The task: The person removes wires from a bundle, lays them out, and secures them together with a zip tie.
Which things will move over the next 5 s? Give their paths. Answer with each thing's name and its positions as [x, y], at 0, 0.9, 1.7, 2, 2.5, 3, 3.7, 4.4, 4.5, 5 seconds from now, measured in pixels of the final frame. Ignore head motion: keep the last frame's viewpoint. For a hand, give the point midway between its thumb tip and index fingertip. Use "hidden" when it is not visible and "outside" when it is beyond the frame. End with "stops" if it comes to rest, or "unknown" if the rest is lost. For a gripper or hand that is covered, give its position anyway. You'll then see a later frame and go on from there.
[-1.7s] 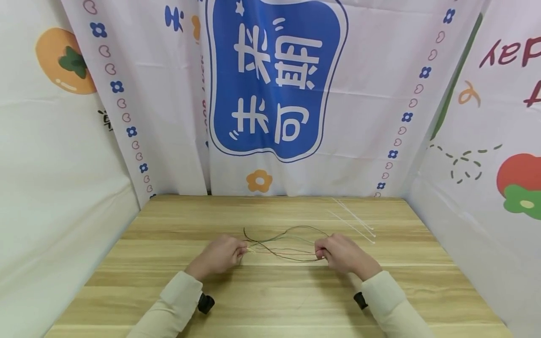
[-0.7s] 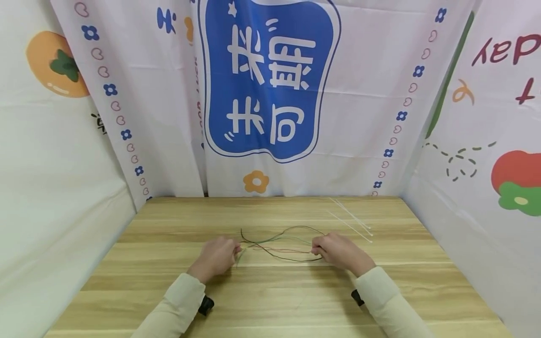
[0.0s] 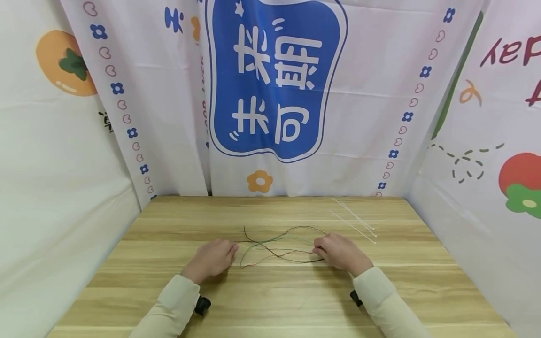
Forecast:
left hand: [227, 254] [249, 258] [265, 262] [262, 263] [261, 266] [262, 264] [264, 261] [240, 260] [236, 259] [228, 254]
right hand: [309, 253] [286, 256] [276, 257] [279, 257] [276, 259] [275, 266] [270, 265] [290, 257] [289, 255] [298, 258]

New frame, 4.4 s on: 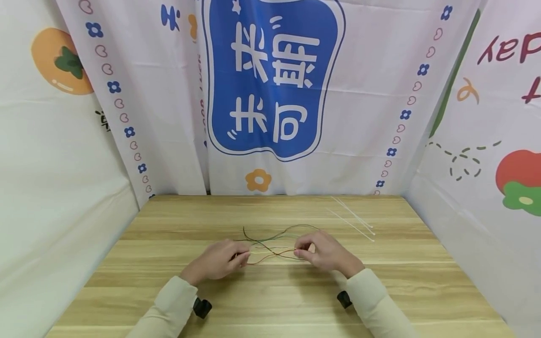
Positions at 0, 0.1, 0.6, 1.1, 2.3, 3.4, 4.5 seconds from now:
bundle of thin colored wires: [275, 248] [274, 248] [274, 248] [276, 248] [276, 248] [279, 248] [287, 244]
left hand: [239, 259] [235, 258] [226, 253] [224, 255] [236, 257] [254, 253] [273, 248]
right hand: [288, 255] [287, 253] [297, 256] [306, 257] [310, 258] [312, 254] [342, 251]

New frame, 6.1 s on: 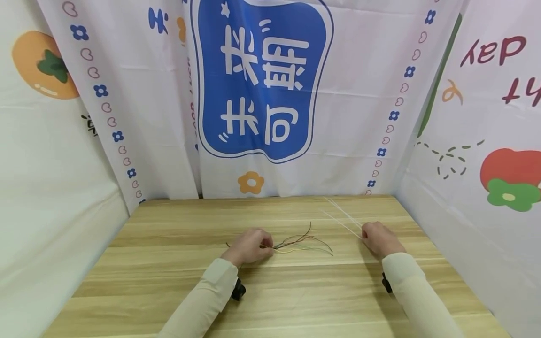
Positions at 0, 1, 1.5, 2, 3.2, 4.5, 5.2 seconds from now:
white zip tie: [347, 228] [341, 232] [339, 242] [342, 269] [295, 293] [288, 276] [283, 257]
left hand: [266, 250] [266, 250] [266, 251] [266, 250] [265, 250] [266, 246] [266, 236]
right hand: [356, 241] [348, 246] [343, 259] [346, 293] [308, 321] [287, 288] [285, 280]

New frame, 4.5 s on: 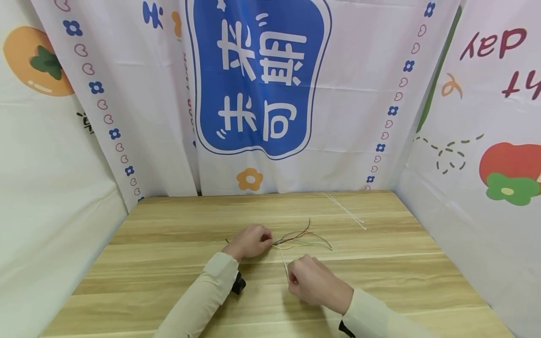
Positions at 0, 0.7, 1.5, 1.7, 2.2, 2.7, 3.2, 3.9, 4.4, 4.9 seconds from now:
white zip tie: [287, 272] [282, 253] [279, 251] [279, 252] [279, 251] [279, 250] [278, 246] [279, 239] [281, 244] [281, 244]
left hand: [265, 243] [265, 233] [267, 232] [268, 231] [268, 231] [268, 235] [270, 233] stops
right hand: [287, 284] [284, 276] [278, 279] [278, 279] [279, 279] [279, 279] [273, 264] [274, 237] [273, 230] [271, 229]

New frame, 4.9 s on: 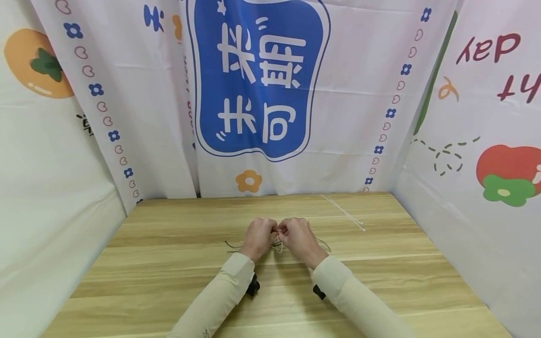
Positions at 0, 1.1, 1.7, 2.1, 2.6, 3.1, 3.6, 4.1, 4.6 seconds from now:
bundle of thin colored wires: [277, 244] [278, 245] [278, 247] [279, 247] [279, 248] [279, 250] [281, 250] [285, 249] [285, 253]
left hand: [271, 231] [269, 232] [274, 231] [277, 231] [275, 232] [276, 234] [275, 238] [276, 243] [277, 242]

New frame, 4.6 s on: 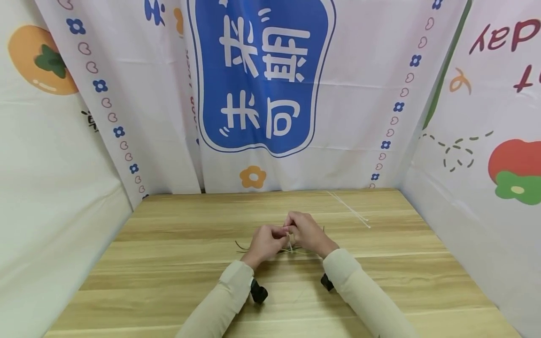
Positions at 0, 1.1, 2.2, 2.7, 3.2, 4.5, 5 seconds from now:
bundle of thin colored wires: [288, 250] [292, 246] [283, 241] [281, 241] [280, 241] [273, 242] [274, 244]
white zip tie: [291, 244] [289, 234] [281, 214] [278, 221] [279, 229] [274, 232] [272, 233]
left hand: [280, 239] [280, 249] [274, 242] [270, 243] [264, 246] [244, 244] [236, 249]
right hand: [279, 228] [279, 224] [281, 240] [281, 244] [282, 245] unknown

